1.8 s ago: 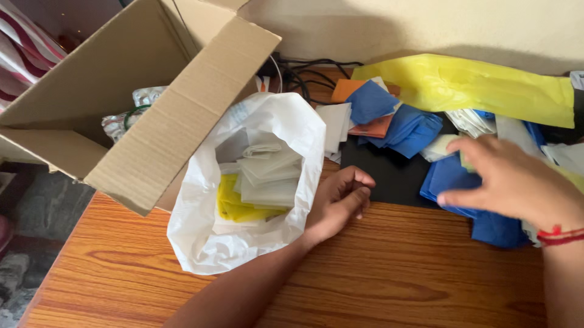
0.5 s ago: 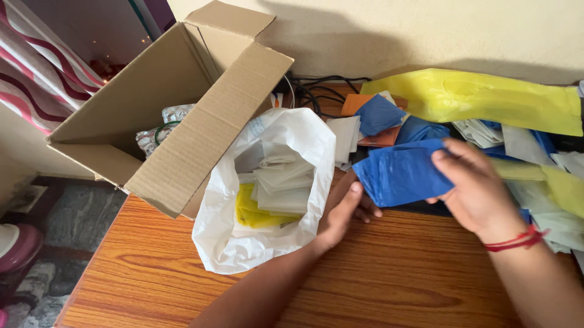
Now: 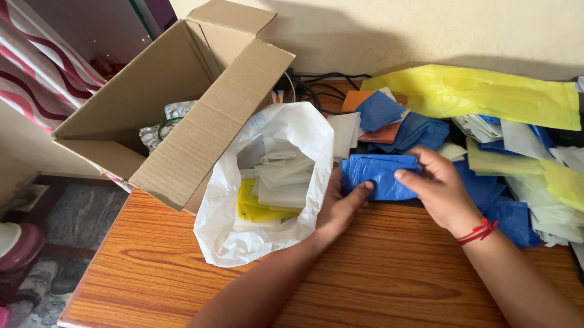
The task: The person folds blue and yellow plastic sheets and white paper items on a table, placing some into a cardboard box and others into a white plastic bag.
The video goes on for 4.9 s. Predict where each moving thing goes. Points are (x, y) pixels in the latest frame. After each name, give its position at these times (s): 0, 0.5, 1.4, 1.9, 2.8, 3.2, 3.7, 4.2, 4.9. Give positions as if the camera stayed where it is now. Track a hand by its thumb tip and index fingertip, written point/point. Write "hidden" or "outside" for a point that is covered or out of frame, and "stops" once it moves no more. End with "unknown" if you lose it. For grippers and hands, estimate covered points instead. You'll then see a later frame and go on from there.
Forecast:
folded blue plastic sheet: (380, 177) (374, 176) (382, 196) (388, 183) (301, 166) (297, 158) (300, 157) (276, 163) (276, 163)
small folded white sheet: (453, 151) (453, 151) (453, 151) (453, 151) (453, 151) (453, 151) (453, 151) (449, 160) (442, 162)
left hand: (371, 181)/(364, 173) (373, 185)/(363, 165) (379, 191)/(380, 188) (381, 188)/(375, 176) (280, 165)/(288, 163) (298, 180)/(288, 163) (301, 164)/(295, 144) (431, 267)/(436, 243) (394, 192)/(392, 181)
right hand: (397, 174)/(397, 163) (395, 179)/(397, 187) (396, 194)/(391, 201) (407, 174)/(395, 175) (401, 176)/(391, 177) (395, 180)/(385, 180) (394, 187)/(389, 180) (465, 170)/(460, 145) (452, 157)/(452, 154)

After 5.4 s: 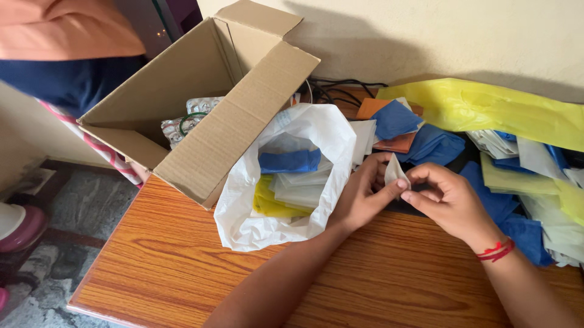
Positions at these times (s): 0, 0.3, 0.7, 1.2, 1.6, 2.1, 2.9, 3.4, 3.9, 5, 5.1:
small folded white sheet: (395, 173) (401, 178) (417, 196) (410, 181) (400, 180) (395, 177) (389, 171) (383, 171) (393, 171) (407, 198) (405, 199)
left hand: (403, 182)/(395, 162) (394, 183)/(394, 168) (409, 194)/(408, 187) (397, 178)/(397, 182) (388, 174)/(394, 163) (408, 186)/(397, 153) (402, 185)/(387, 144) (399, 178)/(387, 142) (388, 174)/(381, 137) (396, 182)/(397, 176) (392, 183)/(397, 176)
right hand: (408, 194)/(407, 185) (422, 179)/(422, 175) (433, 172)/(428, 167) (419, 182)/(411, 176) (417, 181)/(411, 179) (404, 193)/(404, 186) (401, 195)/(399, 187) (400, 192)/(398, 183) (394, 200)/(393, 175) (416, 184)/(406, 181) (419, 188)/(406, 181)

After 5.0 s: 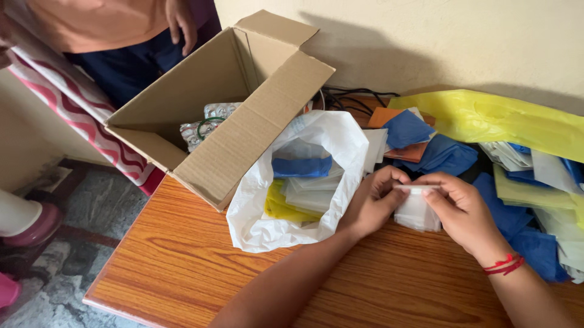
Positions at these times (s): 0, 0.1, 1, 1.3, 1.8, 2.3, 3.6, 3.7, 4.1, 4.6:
small folded white sheet: (417, 207) (415, 208) (412, 199) (414, 196) (417, 199) (423, 192) (312, 173) (300, 173) (298, 152) (298, 152)
left hand: (407, 191)/(408, 185) (402, 191)/(408, 185) (403, 187)/(406, 181) (405, 192)/(400, 167) (412, 191)/(412, 196) (413, 191)/(411, 196) (422, 222)/(423, 199) (428, 233)/(427, 216) (427, 231)/(424, 216) (424, 208)/(423, 201)
right hand: (427, 194)/(417, 190) (430, 197)/(416, 190) (417, 199)/(419, 173) (413, 203)/(417, 173) (421, 192)/(417, 187) (432, 187)/(427, 183) (326, 185)/(317, 172) (310, 180)/(308, 169) (421, 156)/(428, 146) (453, 182)/(449, 164)

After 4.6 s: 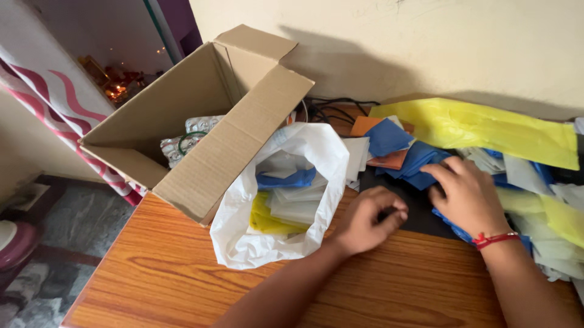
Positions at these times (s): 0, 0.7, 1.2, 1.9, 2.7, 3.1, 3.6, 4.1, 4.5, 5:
crinkled blue plastic sheet: (422, 164) (439, 174) (409, 214) (409, 232) (441, 188) (409, 212) (412, 211) (415, 208) (409, 230) (404, 217)
left hand: (404, 217)/(403, 209) (390, 194)/(386, 180) (387, 197)/(393, 174) (389, 238)/(405, 217) (376, 214)/(384, 205) (378, 214)/(384, 201) (395, 222)/(399, 209) (394, 227)/(400, 216) (401, 215)/(393, 189) (389, 204)/(381, 167)
right hand: (432, 189)/(426, 171) (469, 155)/(472, 156) (429, 174)/(430, 169) (411, 222)/(406, 188) (492, 158)/(497, 157) (422, 194)/(423, 178) (425, 193)/(421, 167) (424, 190)/(419, 167) (411, 209)/(406, 199) (403, 222)/(409, 208)

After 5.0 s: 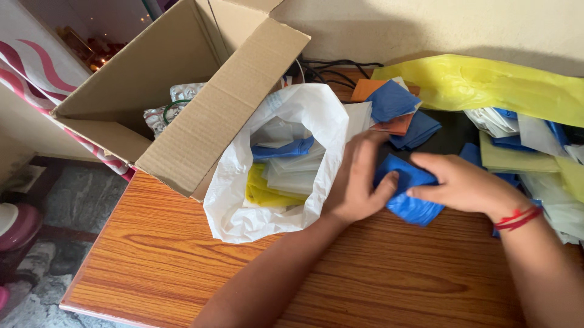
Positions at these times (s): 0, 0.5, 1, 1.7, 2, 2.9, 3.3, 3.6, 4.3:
crinkled blue plastic sheet: (409, 190) (402, 172) (408, 154) (288, 128) (275, 136) (281, 165) stops
folded dark blue plastic sheet: (472, 156) (472, 156) (472, 156) (472, 156) (472, 156) (472, 156) (467, 170) (441, 154) (411, 165)
folded blue plastic square: hidden hidden hidden hidden hidden hidden (469, 193) (452, 221) (452, 221)
left hand: (394, 176)/(385, 135) (394, 173)/(394, 167) (382, 154)/(390, 156) (412, 196)/(412, 176) (413, 195)/(414, 176) (409, 196)/(409, 185) (409, 199)/(411, 185) (406, 190)/(399, 155) (412, 200)/(386, 132)
right hand: (407, 195)/(414, 180) (413, 170)/(405, 167) (417, 162)/(413, 157) (287, 150)/(282, 145) (281, 166)/(275, 158) (447, 199)/(457, 163) (473, 179)/(468, 165) (478, 139)/(480, 133) (433, 145)/(421, 137)

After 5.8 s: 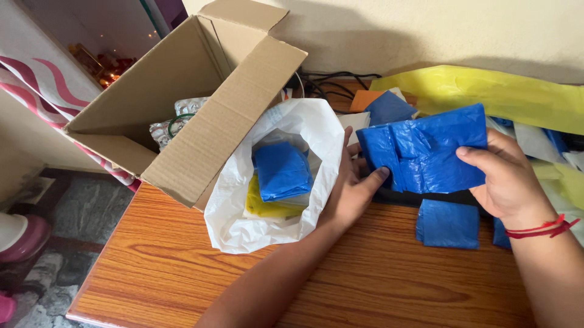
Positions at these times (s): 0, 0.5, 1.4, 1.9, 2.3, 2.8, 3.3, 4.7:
folded dark blue plastic sheet: (424, 152) (409, 163) (417, 150) (405, 161) (371, 172) (381, 178) (391, 161) (247, 165)
left hand: (385, 168)/(351, 131) (378, 167)/(364, 132) (351, 150)/(361, 127) (387, 163)/(375, 146) (368, 156)/(374, 141) (369, 158)/(382, 142) (387, 170)/(392, 158) (406, 193)/(404, 181)
right hand: (462, 153)/(453, 134) (441, 161)/(432, 136) (451, 141)/(453, 135) (447, 150)/(444, 135) (405, 183)/(395, 164) (406, 172)/(407, 155) (414, 168)/(411, 166) (286, 208)/(266, 177)

